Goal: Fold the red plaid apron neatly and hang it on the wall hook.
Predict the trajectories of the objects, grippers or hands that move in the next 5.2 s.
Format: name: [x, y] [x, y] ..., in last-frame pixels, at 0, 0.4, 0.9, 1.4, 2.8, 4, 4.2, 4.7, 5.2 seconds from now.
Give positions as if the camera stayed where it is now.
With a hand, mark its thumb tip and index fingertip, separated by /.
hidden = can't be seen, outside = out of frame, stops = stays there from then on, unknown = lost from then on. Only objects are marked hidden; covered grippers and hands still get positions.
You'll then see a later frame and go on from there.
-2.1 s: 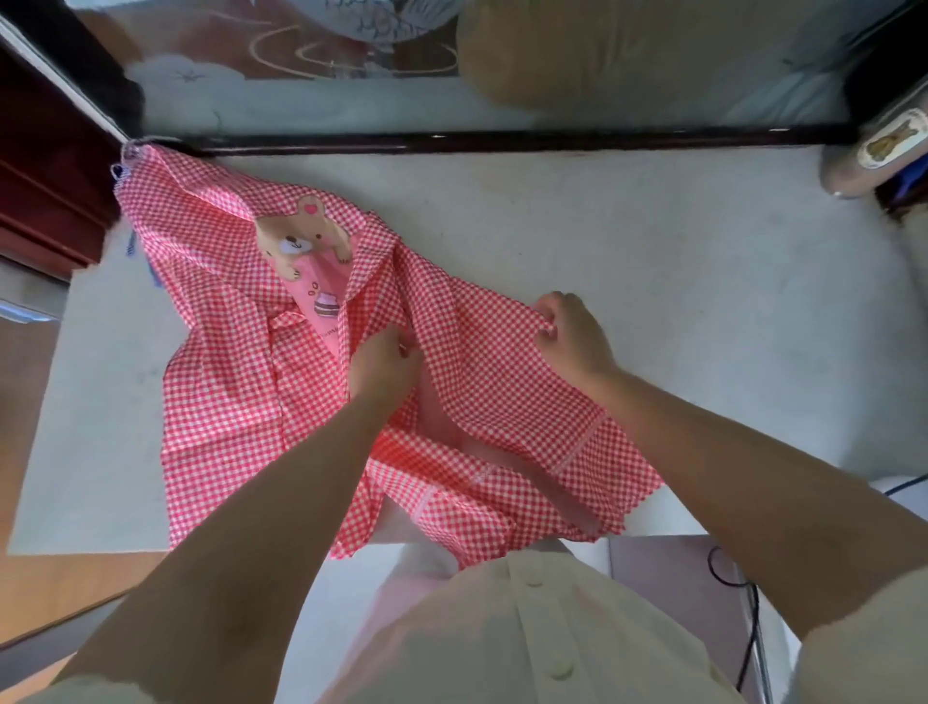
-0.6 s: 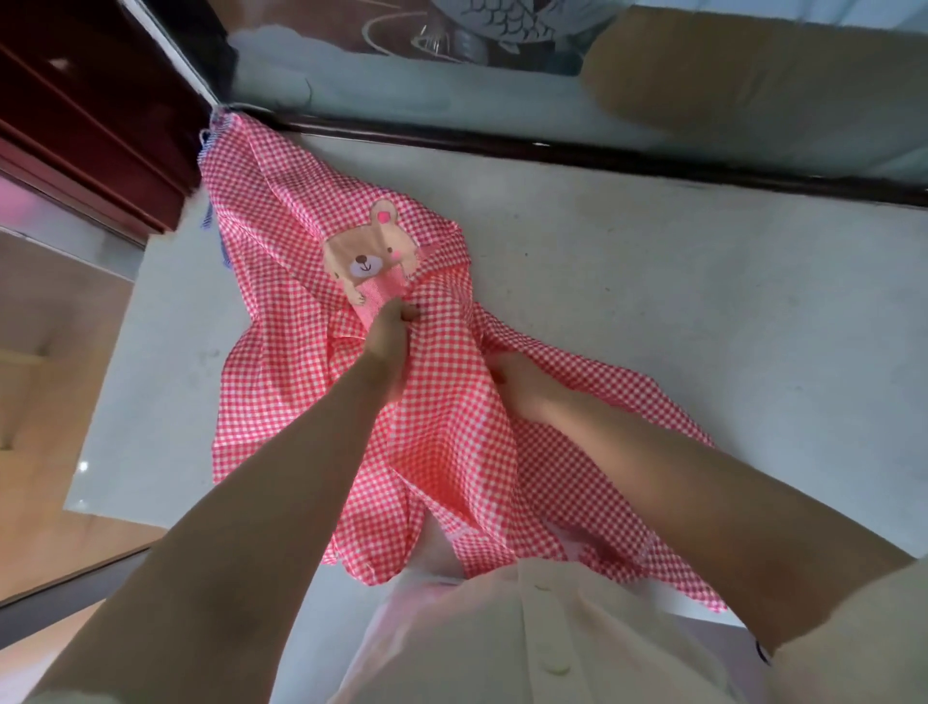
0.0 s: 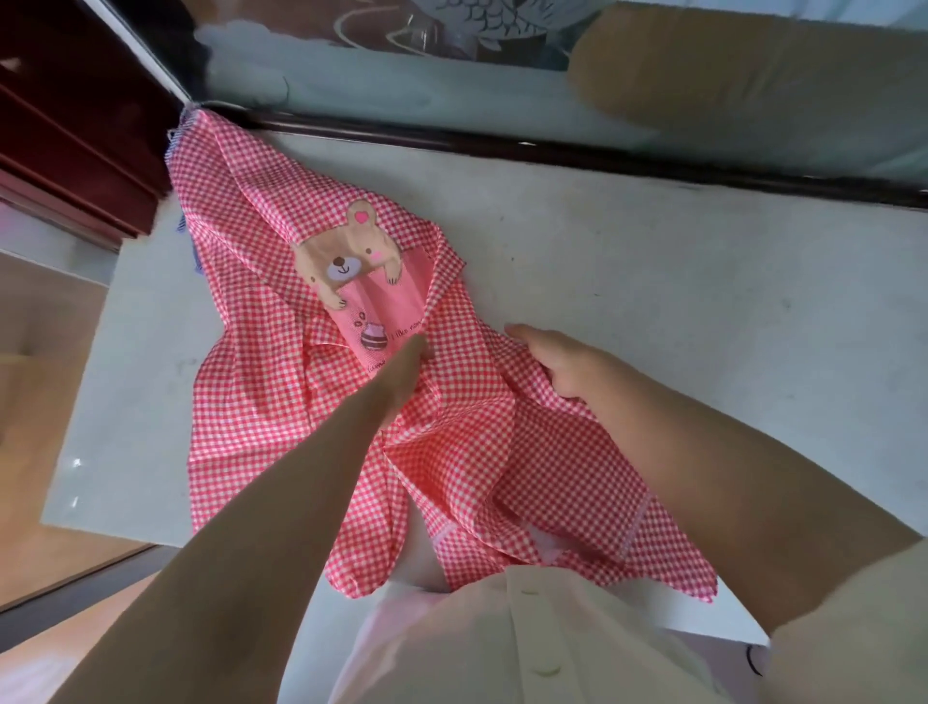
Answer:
red plaid apron with bear pocket: [435, 385] [424, 373] [431, 372] [447, 374] [459, 358] [512, 328] [508, 335] [517, 353] [439, 351]
left hand: [425, 340]/[445, 361] [408, 353]/[422, 362] [420, 342]/[446, 366] [433, 324]/[466, 357] [544, 313]/[552, 337] [655, 301]/[639, 289] [614, 297]/[619, 283] [403, 390]/[373, 379] [405, 389]/[346, 376]
right hand: [501, 326]/[505, 347] [529, 265]/[512, 258] [501, 269]/[496, 266] [571, 370]/[581, 354] [735, 467]/[722, 462] [758, 296]/[766, 273] [622, 355]/[632, 318] [644, 350]/[648, 329] [403, 344]/[440, 263]

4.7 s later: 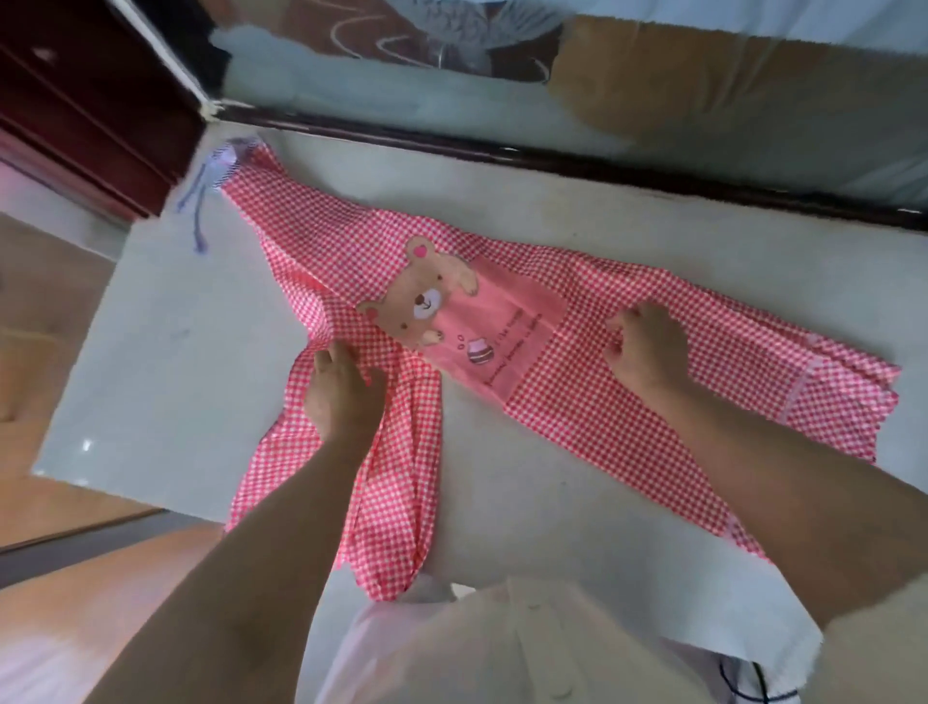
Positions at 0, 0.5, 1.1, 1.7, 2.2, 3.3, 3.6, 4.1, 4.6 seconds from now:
red plaid apron with bear pocket: [486, 341] [413, 336] [435, 274] [449, 311] [438, 316] [440, 384] [454, 364] [459, 368] [437, 333]
left hand: [373, 368]/[346, 355] [378, 369]/[326, 355] [350, 294]/[338, 284] [352, 232]/[351, 252] [377, 250]/[379, 247] [323, 339]/[335, 328] [271, 318]/[290, 315] [272, 343]/[221, 343] [315, 379]/[294, 323]
right hand: [611, 347]/[616, 327] [376, 325]/[420, 253] [454, 267]/[426, 245] [470, 381]/[442, 350] [426, 260]/[462, 226] [392, 279]/[412, 280] [444, 224]/[452, 229] [441, 310]/[473, 289] [410, 335]/[463, 326]

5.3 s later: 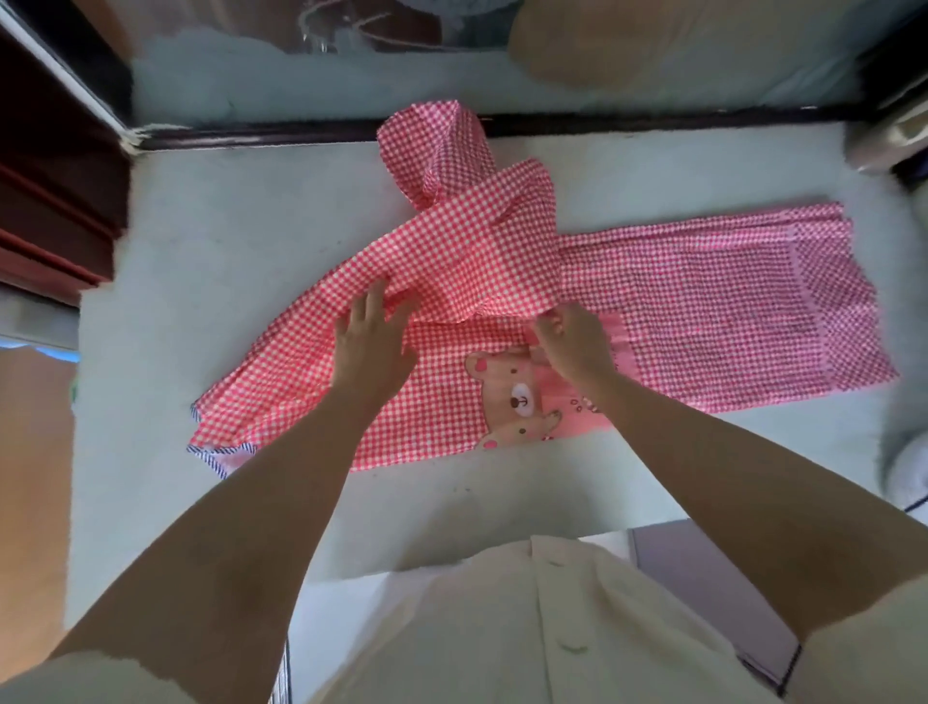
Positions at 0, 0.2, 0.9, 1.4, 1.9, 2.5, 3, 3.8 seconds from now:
red plaid apron with bear pocket: [515, 327] [518, 317] [486, 299] [517, 301] [558, 319] [537, 313] [535, 304] [539, 319]
left hand: [405, 351]/[411, 300] [392, 349]/[379, 307] [348, 258]/[335, 268] [414, 301]/[386, 241] [529, 284]/[525, 291] [508, 279]/[492, 264] [498, 246]/[486, 249] [560, 294]/[541, 259]
right hand: [536, 312]/[541, 326] [559, 236]/[562, 233] [471, 218]/[482, 212] [551, 338]/[549, 283] [588, 269]/[580, 246] [595, 258]/[600, 238] [597, 235]/[600, 230] [577, 252]/[583, 251]

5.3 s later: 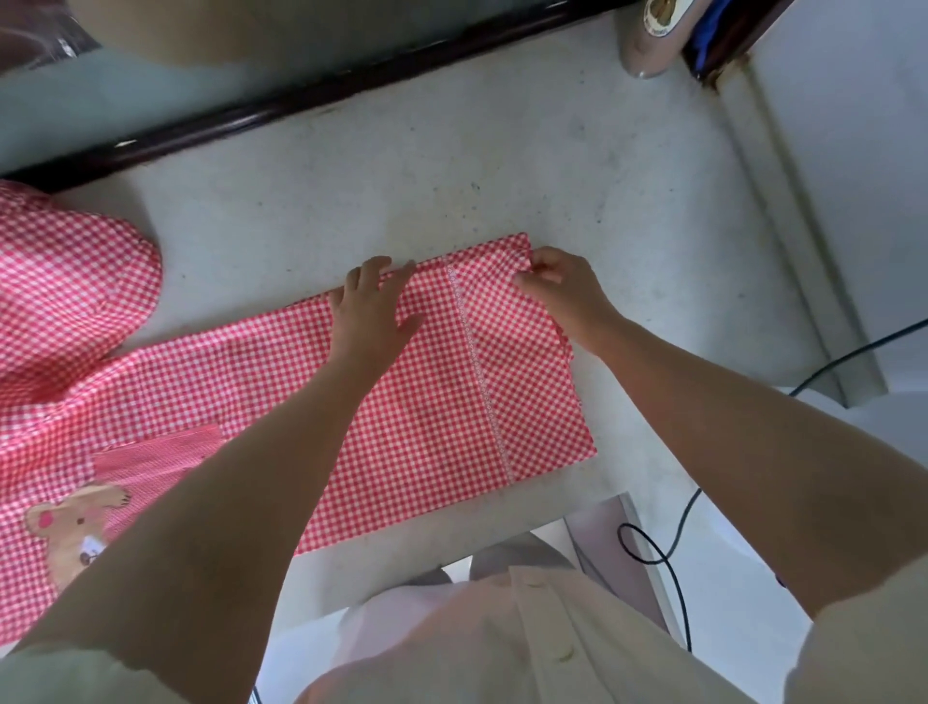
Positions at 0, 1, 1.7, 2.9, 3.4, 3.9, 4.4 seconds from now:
red plaid apron with bear pocket: [239, 406] [177, 452] [262, 360] [272, 353] [269, 357] [268, 357] [242, 370]
left hand: [420, 312]/[410, 265] [455, 316]/[428, 350] [479, 272]/[470, 265] [455, 259]/[452, 265] [460, 262]/[460, 255] [479, 271]/[474, 267] [478, 287]/[472, 268]
right hand: [514, 276]/[510, 274] [516, 348]/[518, 317] [555, 405]/[554, 373] [569, 382]/[545, 378] [578, 421]/[568, 417] [553, 332]/[560, 358] [535, 274]/[551, 237]

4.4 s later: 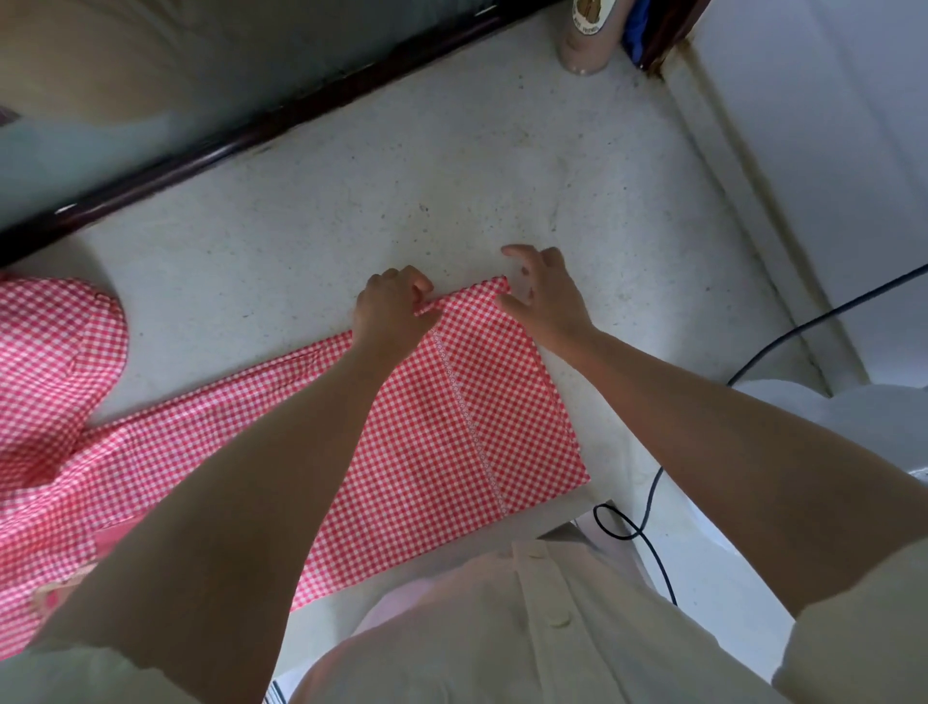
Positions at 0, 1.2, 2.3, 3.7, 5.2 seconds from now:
red plaid apron with bear pocket: [203, 428] [171, 488] [167, 476] [260, 466] [257, 436]
left hand: [438, 311]/[430, 292] [283, 372]/[274, 370] [280, 353]/[280, 355] [230, 371]/[216, 368] [353, 406]/[321, 370]
right hand: [493, 292]/[505, 252] [425, 314]/[427, 315] [432, 305]/[443, 313] [359, 286]/[365, 278] [446, 333]/[435, 289]

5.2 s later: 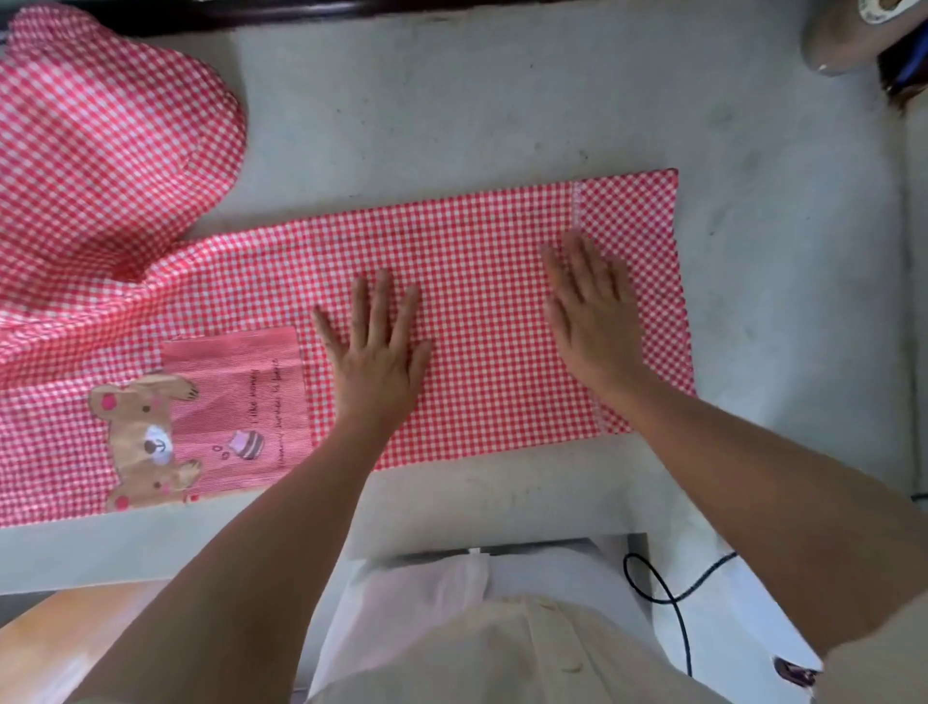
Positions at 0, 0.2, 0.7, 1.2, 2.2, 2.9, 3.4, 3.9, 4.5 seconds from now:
red plaid apron with bear pocket: [290, 327] [290, 327] [290, 327] [290, 327] [290, 327] [290, 327] [334, 312] [342, 311] [349, 313]
left hand: [427, 337]/[407, 286] [430, 334]/[408, 283] [289, 363]/[261, 318] [161, 389]/[133, 343] [46, 449]/outside [72, 440]/[49, 410] [52, 215]/[23, 157] [121, 350]/[158, 316] [68, 467]/[64, 418]
right hand: [552, 300]/[558, 248] [549, 282]/[573, 230] [504, 326]/[497, 277] [265, 371]/[262, 319] [197, 412]/[179, 358] [190, 405]/[190, 359] [124, 159]/[156, 177] [200, 157]/[212, 169] [408, 390]/[431, 379]

